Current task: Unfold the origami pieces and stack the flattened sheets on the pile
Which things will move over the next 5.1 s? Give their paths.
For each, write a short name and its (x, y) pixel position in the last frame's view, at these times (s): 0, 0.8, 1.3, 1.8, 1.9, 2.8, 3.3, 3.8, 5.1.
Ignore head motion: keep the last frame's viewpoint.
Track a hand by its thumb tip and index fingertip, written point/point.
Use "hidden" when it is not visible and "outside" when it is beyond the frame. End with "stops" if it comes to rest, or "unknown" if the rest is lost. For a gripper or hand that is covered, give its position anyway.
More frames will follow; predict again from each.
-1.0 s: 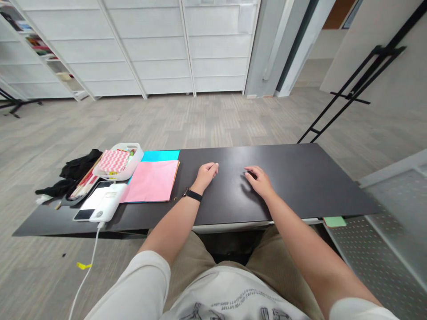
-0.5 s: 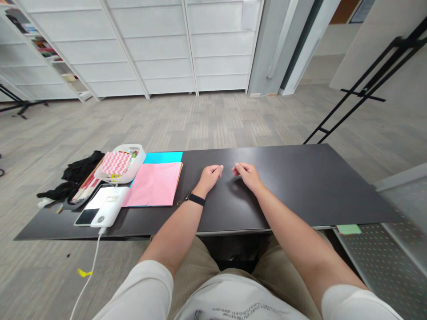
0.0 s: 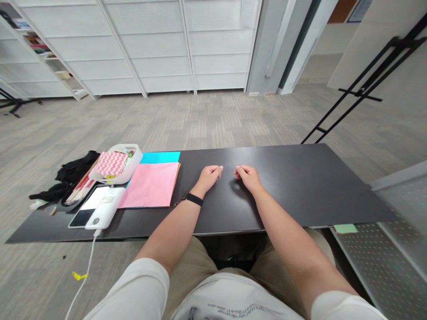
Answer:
pink paper sheet: (151, 185) (151, 185) (151, 185) (151, 185) (151, 185) (151, 185) (151, 185) (151, 184) (229, 180)
left hand: (223, 167)/(218, 178) (223, 167)/(218, 177) (223, 167)/(218, 177) (224, 167)/(219, 177) (223, 167)/(219, 177) (175, 152)/(186, 164) (177, 184)/(168, 183) (173, 187)/(169, 187) (229, 176)/(230, 169)
right hand: (236, 167)/(234, 175) (233, 167)/(232, 175) (233, 167)/(232, 175) (233, 167)/(232, 175) (233, 168)/(232, 175) (235, 166)/(234, 173) (234, 168)/(234, 174) (234, 168)/(233, 174) (245, 168)/(244, 157)

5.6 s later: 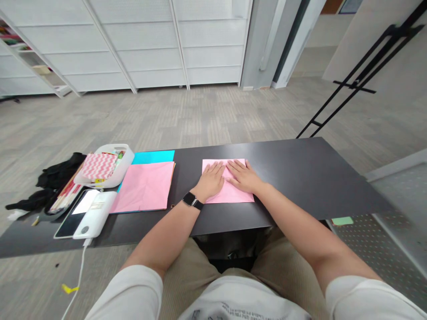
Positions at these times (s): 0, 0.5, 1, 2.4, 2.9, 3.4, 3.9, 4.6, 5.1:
pink paper sheet: (227, 181) (225, 181) (228, 180) (228, 178) (224, 175) (228, 170) (231, 168) (226, 165) (222, 169)
left hand: (224, 178)/(227, 166) (214, 167)/(207, 155) (233, 192)/(230, 171) (226, 203)/(225, 195) (222, 193)/(223, 192) (223, 190)/(222, 173) (212, 176)/(215, 177) (206, 173)/(202, 163) (205, 170)/(201, 157)
right hand: (228, 179)/(226, 165) (231, 178)/(231, 163) (232, 177)/(232, 163) (249, 171)/(240, 158) (252, 177)/(237, 173) (247, 171)/(240, 170) (249, 169)/(244, 169) (247, 172)/(245, 158) (243, 174)/(236, 167)

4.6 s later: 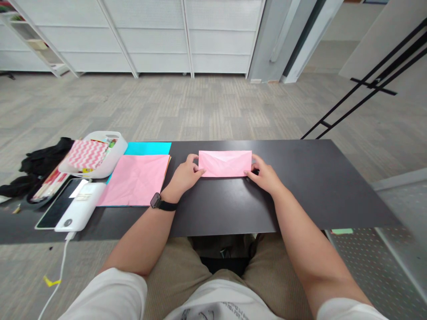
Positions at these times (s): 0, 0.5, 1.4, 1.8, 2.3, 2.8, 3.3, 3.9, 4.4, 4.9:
pink paper sheet: (225, 164) (221, 167) (223, 173) (223, 173) (222, 173) (223, 172) stops
left hand: (203, 170)/(200, 159) (202, 167)/(199, 152) (220, 180)/(224, 173) (220, 182)/(224, 173) (221, 182)/(224, 173) (223, 180)/(225, 171) (221, 180)/(224, 170) (201, 182)/(205, 164) (216, 174)/(219, 162) (222, 182)/(224, 175)
right hand: (247, 172)/(247, 157) (243, 174)/(236, 165) (226, 181)/(223, 172) (229, 182)/(226, 171) (242, 183)/(241, 164) (231, 177)/(228, 171) (227, 180)/(225, 172) (228, 180)/(225, 172) (231, 176)/(226, 169) (242, 177)/(230, 172)

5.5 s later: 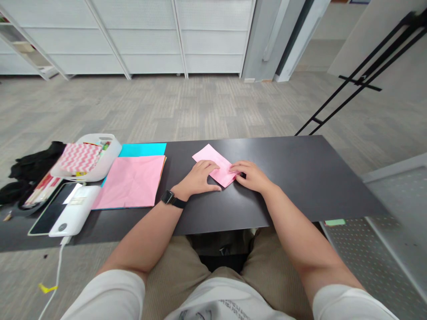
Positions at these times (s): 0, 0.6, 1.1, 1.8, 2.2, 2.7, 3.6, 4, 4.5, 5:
pink paper sheet: (218, 165) (220, 166) (225, 174) (225, 173) (225, 179) (230, 186) (231, 186) (231, 186) (233, 183) (232, 181)
left hand: (221, 189)/(221, 170) (209, 174)/(215, 174) (211, 179)/(216, 177) (222, 185)/(218, 187) (217, 180)/(219, 171) (221, 184)/(222, 179) (221, 188)/(227, 183) (221, 189)/(227, 183) (222, 187)/(229, 181) (223, 186)/(228, 179)
right hand: (237, 175)/(228, 173) (232, 180)/(228, 163) (234, 179)/(229, 177) (232, 175)/(233, 176) (232, 171)/(232, 172) (231, 173)/(228, 174) (232, 173)/(228, 174) (232, 173)/(228, 174) (231, 171)/(229, 172) (232, 169)/(229, 170)

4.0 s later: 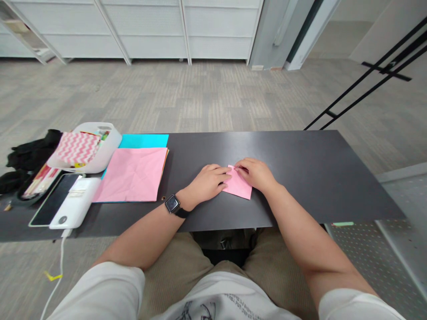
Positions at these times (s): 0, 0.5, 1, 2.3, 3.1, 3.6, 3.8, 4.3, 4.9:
pink paper sheet: (237, 183) (239, 180) (238, 178) (233, 170) stops
left hand: (227, 186)/(233, 180) (228, 183)/(235, 178) (228, 183)/(234, 176) (225, 180)/(230, 171) (242, 198)/(246, 182) (243, 199)/(247, 184) (243, 199)/(246, 184) (243, 200)/(246, 184) (242, 194)/(247, 183)
right hand: (239, 169)/(234, 170) (237, 167)/(235, 168) (239, 165)/(235, 166) (246, 180)/(238, 166) (246, 176)/(240, 161) (244, 167)/(244, 154) (244, 162)/(246, 152) (246, 155)/(247, 150) (246, 175)/(243, 159)

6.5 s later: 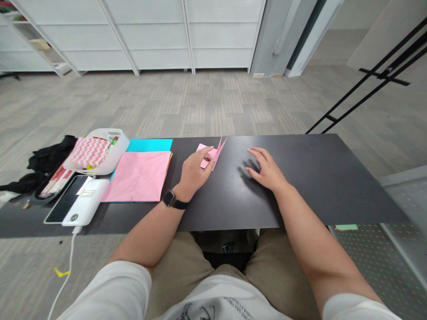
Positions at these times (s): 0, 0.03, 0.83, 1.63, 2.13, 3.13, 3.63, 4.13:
pink paper sheet: (211, 156) (212, 156) (223, 165) (227, 168) stops
left hand: (213, 160)/(213, 149) (215, 163)/(216, 152) (225, 182)/(224, 177) (222, 186)/(226, 186) (223, 187)/(225, 189) (224, 182)/(231, 184) (225, 184)/(230, 186) (227, 180)/(233, 180)
right hand: (248, 168)/(246, 149) (247, 169)/(245, 149) (245, 174)/(240, 176) (247, 172)/(247, 175) (245, 170)/(243, 170) (243, 169)/(239, 164) stops

